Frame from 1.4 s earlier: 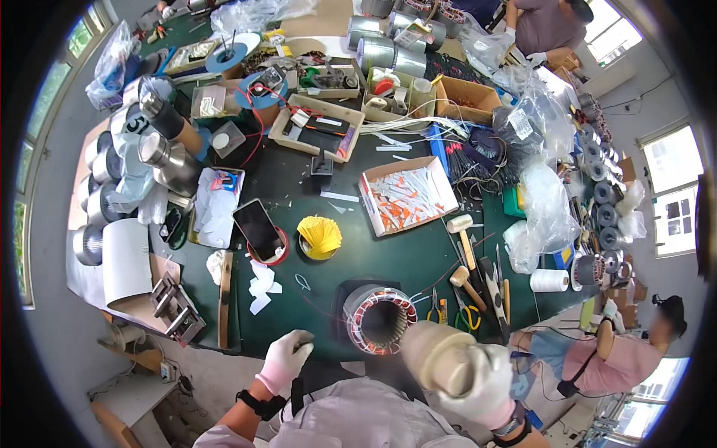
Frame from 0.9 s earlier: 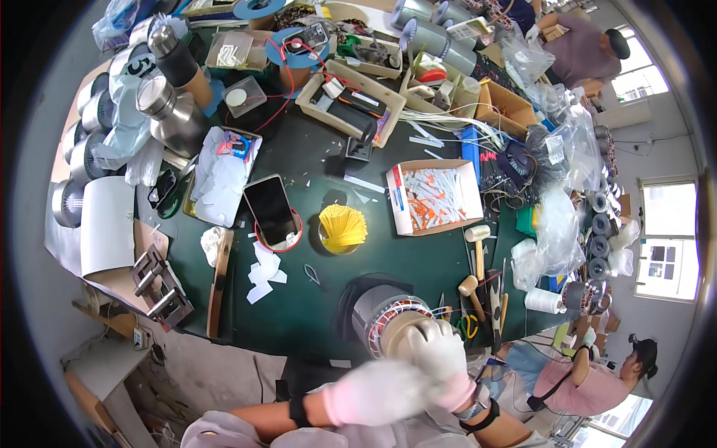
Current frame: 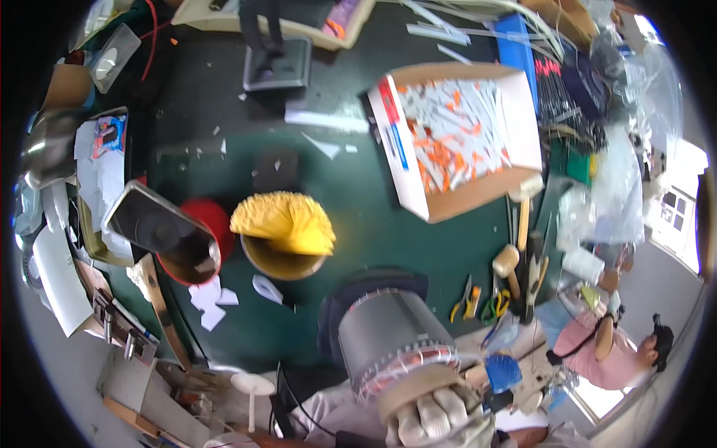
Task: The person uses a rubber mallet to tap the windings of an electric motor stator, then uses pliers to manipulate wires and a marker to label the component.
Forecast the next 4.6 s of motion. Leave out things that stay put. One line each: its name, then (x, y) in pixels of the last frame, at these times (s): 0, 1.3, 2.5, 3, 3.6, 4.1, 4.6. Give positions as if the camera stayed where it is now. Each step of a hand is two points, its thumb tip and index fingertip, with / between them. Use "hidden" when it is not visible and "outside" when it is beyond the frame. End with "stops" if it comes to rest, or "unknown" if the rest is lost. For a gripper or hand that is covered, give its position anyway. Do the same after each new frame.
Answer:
beige stepped cylindrical forming plug: (419, 396) (415, 393) (381, 392) (385, 394) (384, 396) (394, 396) (381, 392)
motor stator with copper windings: (394, 345) (387, 345) (366, 343) (366, 345) (364, 348) (374, 345) (366, 344)
flat paddle mallet with black rubber ends: (531, 274) (529, 268) (417, 348) (472, 258) (436, 319) (519, 191) (436, 328)
left hand: outside/(482, 430) (419, 405)/(430, 396) (398, 422)/(406, 408) (404, 422)/(414, 410) (405, 418)/(409, 409) (413, 419)/(421, 409) (404, 428)/(413, 414)
right hand: (379, 414)/(383, 389) (521, 311)/(529, 303) (440, 375)/(438, 356) (485, 313)/(484, 296) (463, 338)/(462, 319) (507, 288)/(507, 268) (467, 337)/(464, 317)

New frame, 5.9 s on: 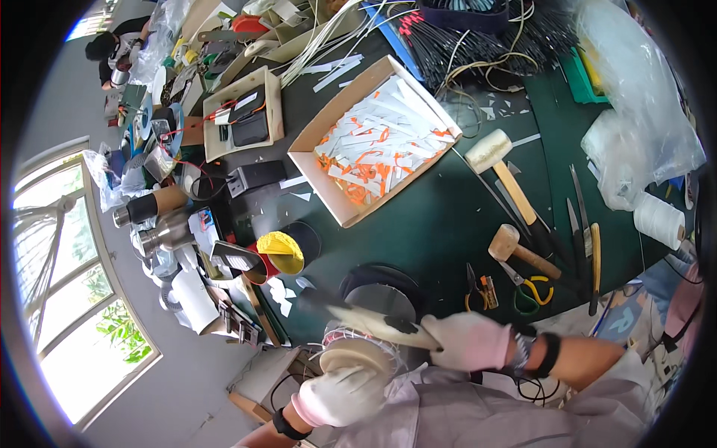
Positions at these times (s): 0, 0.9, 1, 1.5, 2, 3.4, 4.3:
flat paddle mallet with black rubber ends: (370, 320) (359, 333) (359, 331) (376, 295) (343, 315) (358, 312) (449, 315)
left hand: (370, 394)/(375, 385) (372, 383)/(373, 375) (371, 385)/(372, 377) (361, 399)/(367, 385) (370, 395)/(379, 376) (385, 389)/(387, 378) (365, 379)/(354, 343)
right hand: (429, 351)/(433, 332) (427, 352)/(428, 334) (427, 355)/(427, 337) (421, 343)/(426, 323) (432, 328)/(431, 309) (430, 339)/(432, 321) (458, 336)/(472, 321)

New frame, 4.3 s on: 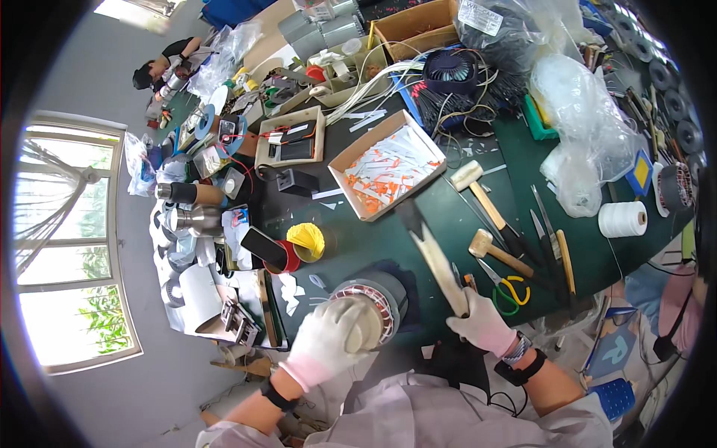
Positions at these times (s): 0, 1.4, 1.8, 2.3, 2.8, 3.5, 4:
beige stepped cylindrical forming plug: (357, 325) (290, 326) stops
flat paddle mallet with black rubber ends: (437, 263) (391, 333) (445, 284) (473, 249) (473, 252) (466, 264) (466, 264)
left hand: (364, 353)/(361, 304) (310, 342)/(294, 318) (348, 301)/(347, 284) (347, 311)/(344, 304) (349, 316)/(346, 311) (364, 301)/(359, 280) (371, 301)/(365, 279)
right hand: (447, 321)/(460, 310) (436, 359)/(445, 349) (467, 328)/(480, 320) (503, 283)/(510, 274) (501, 287)/(506, 278) (489, 295)/(501, 283) (521, 296)/(522, 275)

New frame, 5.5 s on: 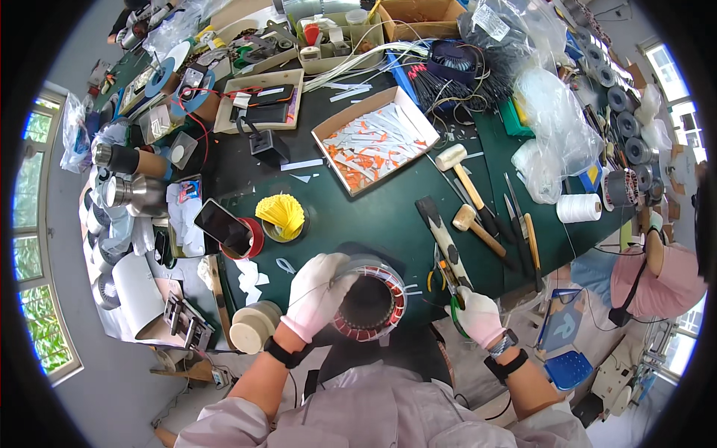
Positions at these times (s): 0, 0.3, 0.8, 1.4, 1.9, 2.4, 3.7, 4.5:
scissors with green and yellow handles: (457, 307) (459, 297) (483, 260) stops
left hand: (349, 278)/(344, 264) (343, 273)/(345, 264) (317, 278)/(325, 279) (142, 263)/(155, 250) (335, 322)/(319, 296) (328, 294)/(320, 277) (383, 315)/(382, 310) (353, 313)/(359, 312)
right hand: (447, 309)/(459, 295) (450, 298)/(462, 287) (442, 296)/(448, 266) (489, 255)/(473, 274) (431, 296)/(429, 282) (435, 282)/(432, 274) (437, 278)/(435, 273) (434, 270)/(438, 265)

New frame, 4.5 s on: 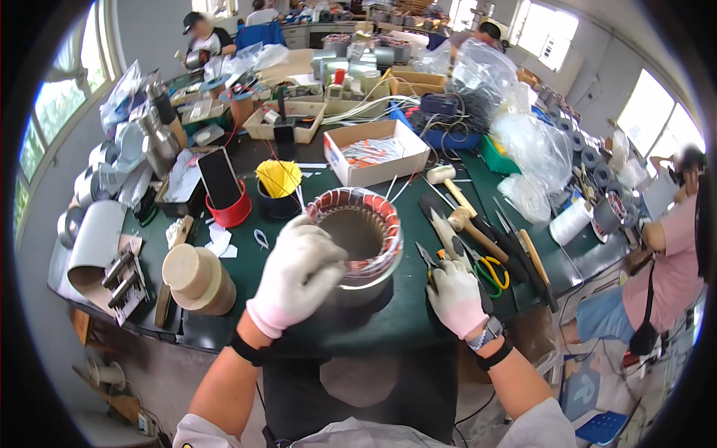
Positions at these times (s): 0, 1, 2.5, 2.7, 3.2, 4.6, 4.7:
yellow-handled needle-nose pliers: (429, 263) (445, 285) (398, 268) (393, 268) (455, 297) (437, 300) (437, 301)
left hand: (332, 270)/(341, 257) (336, 277)/(349, 259) (361, 280)/(371, 255) (357, 273)/(363, 255) (394, 282)/(377, 274) (376, 291)/(376, 254) (379, 292)/(376, 253)
right hand: (432, 287)/(436, 279) (444, 301)/(459, 294) (438, 275)/(442, 264) (429, 266)/(433, 262) (455, 308)/(473, 309) (439, 309)/(449, 310) (439, 309)/(449, 310)

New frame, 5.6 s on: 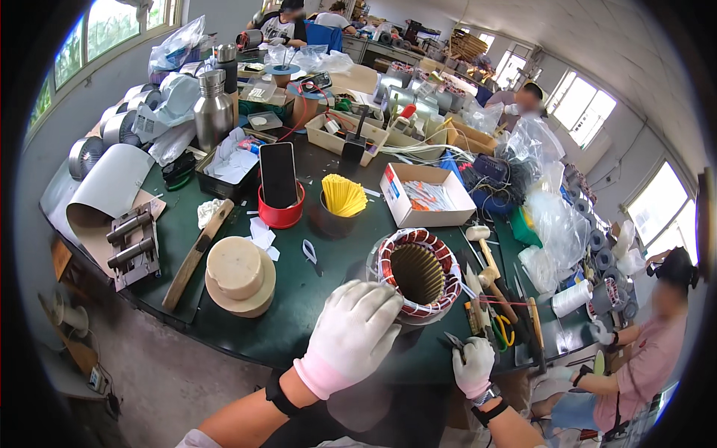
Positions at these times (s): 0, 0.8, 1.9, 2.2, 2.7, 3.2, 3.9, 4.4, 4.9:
motor stator with copper windings: (413, 277) (411, 276) (410, 283) (408, 284) (418, 290) (416, 287) (416, 287) (419, 288) (411, 289)
dark flat rectangular strip: hidden (564, 315) (564, 315) (564, 315) (564, 315) (564, 315) (542, 305) (562, 294) (501, 405)
left hand: (390, 332)/(401, 301) (399, 349)/(412, 311) (397, 329)/(410, 294) (390, 318)/(408, 290) (430, 281)/(423, 281) (250, 156)/(279, 151) (362, 113)/(375, 127) (404, 321)/(417, 304) (414, 299)/(410, 277)
right hand: (454, 351)/(462, 353) (453, 349)/(461, 352) (449, 348)/(458, 351) (443, 346)/(451, 350) (440, 340)/(447, 341) (446, 350)/(457, 344) (537, 312)/(548, 299) (560, 300)/(564, 290) (494, 372)/(459, 372)

